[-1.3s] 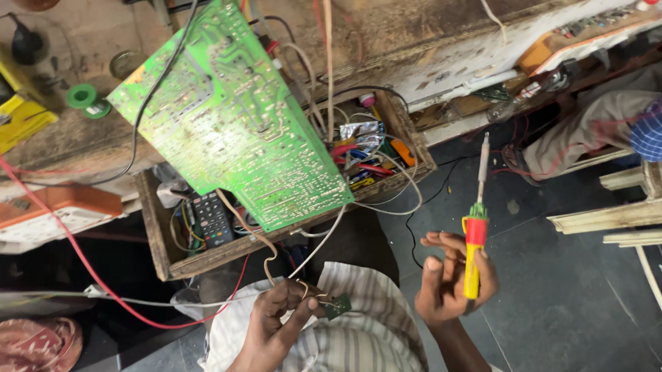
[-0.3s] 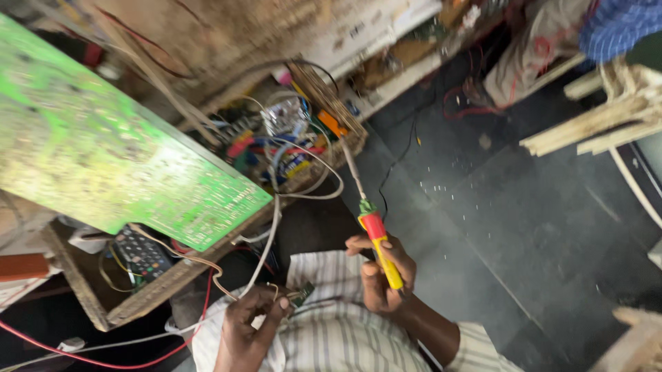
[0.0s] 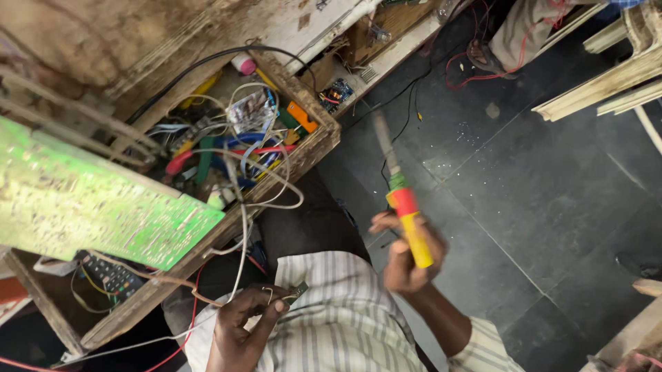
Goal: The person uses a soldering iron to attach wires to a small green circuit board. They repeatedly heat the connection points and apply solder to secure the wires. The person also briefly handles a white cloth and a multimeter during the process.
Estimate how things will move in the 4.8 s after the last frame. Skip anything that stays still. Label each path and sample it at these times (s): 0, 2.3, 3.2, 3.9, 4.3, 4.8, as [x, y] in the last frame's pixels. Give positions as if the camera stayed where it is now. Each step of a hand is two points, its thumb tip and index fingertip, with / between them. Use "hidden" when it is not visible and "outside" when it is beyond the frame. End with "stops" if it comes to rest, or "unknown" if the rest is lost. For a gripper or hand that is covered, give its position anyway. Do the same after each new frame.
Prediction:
yellow and red soldering iron: [403, 202] outside hidden hidden hidden hidden
small square green and brown circuit board: [296, 292] hidden [307, 286] [305, 287] [307, 284] [315, 273]
left hand: [279, 305]/[281, 302] [289, 266]/[285, 262] [283, 292]/[277, 289] [296, 295]/[289, 292] [298, 298]/[291, 293] [298, 303]/[289, 291]
right hand: [403, 242]/[423, 219] [365, 83]/[354, 82] [323, 52]/[333, 32] [295, 90]/[280, 76] [365, 140]/[361, 141] [350, 237]/[344, 236]

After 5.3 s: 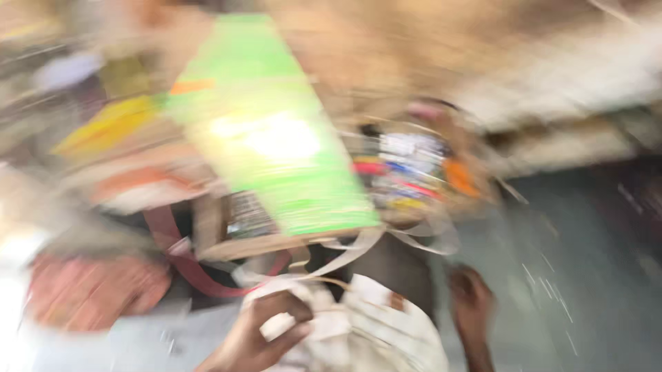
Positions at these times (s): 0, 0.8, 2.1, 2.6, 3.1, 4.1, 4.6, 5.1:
white plastic bag of wires: hidden [212, 297] outside [130, 345] [206, 310] [115, 346] [161, 330] [121, 333]
narrow green and tan circuit board with cream wire: hidden hidden hidden [226, 316] [230, 311] [190, 316] [212, 296] [207, 308]
left hand: [306, 329]/[303, 321] [234, 301]/[230, 298] outside [204, 371]/[190, 346] outside/[223, 348] [208, 323]/[201, 310] [211, 309]/[218, 295] [224, 319]/[225, 297]
right hand: [452, 271]/[453, 259] [350, 307]/[332, 303] outside [326, 313]/[308, 302] [332, 364]/[318, 348] [228, 317]/[209, 289] [264, 289]/[251, 267] [237, 309]/[227, 270]

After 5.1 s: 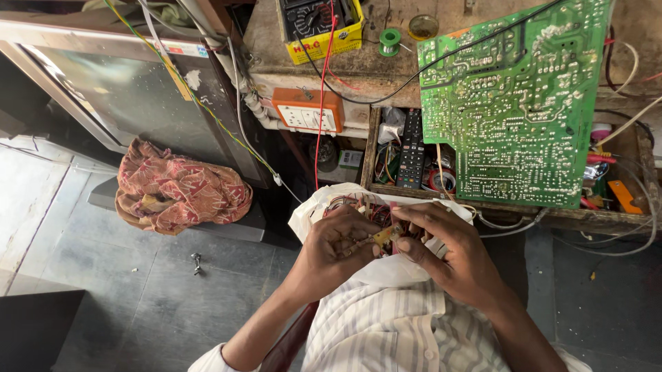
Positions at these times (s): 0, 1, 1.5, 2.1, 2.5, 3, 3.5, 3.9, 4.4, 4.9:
narrow green and tan circuit board with cream wire: [385, 236] [394, 250] [397, 248] [395, 254] [391, 283] [386, 298] [377, 325] [384, 325] stops
left hand: [377, 251]/[379, 234] [379, 260]/[379, 256] [379, 257]/[378, 252] [384, 254]/[384, 249] [385, 278]/[383, 275] [384, 287]/[375, 292] [372, 330]/[361, 330] [381, 335]/[370, 333] stops
right hand: [399, 246]/[394, 212] [410, 270]/[406, 245] [402, 266]/[399, 242] [404, 268]/[394, 259] [403, 289]/[394, 295] [400, 300]/[389, 301] [386, 337]/[401, 337] [394, 340]/[404, 347] [390, 341]/[402, 347] [389, 339]/[401, 352]

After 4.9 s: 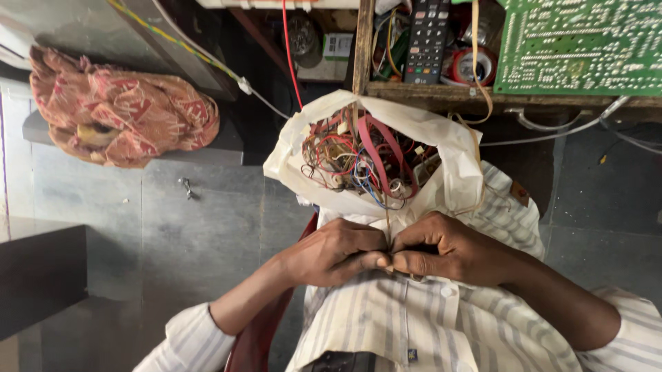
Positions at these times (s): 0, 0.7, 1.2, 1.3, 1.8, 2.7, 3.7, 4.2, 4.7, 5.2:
white plastic bag of wires: [374, 157] [374, 157] [374, 157] [374, 157] [385, 159] [351, 148] stops
narrow green and tan circuit board with cream wire: [390, 260] [385, 242] [389, 222] [393, 212] [442, 196] [561, 155] [580, 146] outside outside [533, 179]
left hand: [384, 265]/[376, 262] [378, 250]/[373, 244] [368, 239]/[376, 227] [365, 223]/[373, 212] [342, 176]/[343, 137] [525, 158]/[541, 140] [497, 168]/[492, 163] [496, 197]/[510, 179] [459, 100]/[466, 100] [428, 76]/[436, 68]
right hand: [397, 267]/[409, 275] [389, 257]/[390, 263] [402, 232]/[399, 226] [413, 224]/[407, 220] outside [540, 185]/[565, 119] [572, 175]/[611, 102] outside outside [503, 185]/[543, 129]

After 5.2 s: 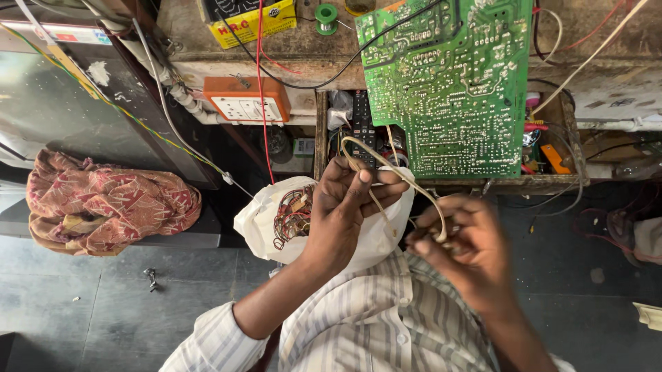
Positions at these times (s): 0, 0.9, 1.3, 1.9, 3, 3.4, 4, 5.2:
white plastic bag of wires: [305, 219] [324, 218] [311, 225] [251, 242] [280, 259] [274, 260] stops
narrow green and tan circuit board with cream wire: [443, 238] [510, 234] [498, 230] [460, 224] [449, 213] [429, 228] [420, 237] [402, 246]
left hand: [362, 173]/[368, 168] [365, 240]/[346, 195] [319, 246]/[321, 226] [217, 235]/[219, 232] [264, 229]/[265, 223] [379, 239]/[384, 217] [403, 244]/[408, 233] [395, 244]/[401, 242]
right hand: [425, 243]/[441, 203] [475, 226]/[486, 218] [475, 224]/[477, 211] [441, 232]/[454, 200] [446, 227]/[449, 198] [428, 242]/[424, 214] [415, 253]/[419, 223] [399, 263]/[398, 221]

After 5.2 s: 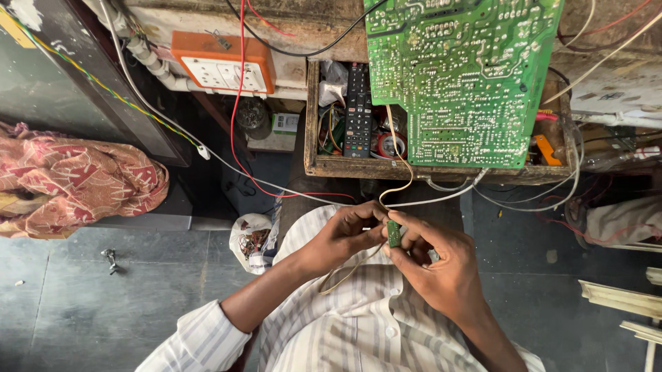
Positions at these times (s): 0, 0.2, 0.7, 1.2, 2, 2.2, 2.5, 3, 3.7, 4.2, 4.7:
narrow green and tan circuit board with cream wire: [393, 234] [390, 230] [381, 208] [415, 195] [371, 205] [362, 207] [353, 201] [346, 195] [260, 169] [297, 166] [297, 173]
left hand: [386, 231]/[391, 229] [384, 229]/[390, 227] [368, 211]/[361, 207] [322, 216]/[315, 193] [364, 198]/[380, 203] [356, 197]/[367, 200] [348, 194]/[356, 190] [337, 195]/[348, 182] [249, 172]/[267, 159] [289, 156]/[295, 164] [286, 161]/[292, 164]
right hand: [389, 250]/[392, 208] [390, 246]/[388, 208] [384, 227]/[383, 190] [415, 213]/[414, 177] [366, 225]/[370, 183] [359, 227]/[357, 185] [351, 220]/[343, 178] [351, 216]/[350, 172] outside unknown

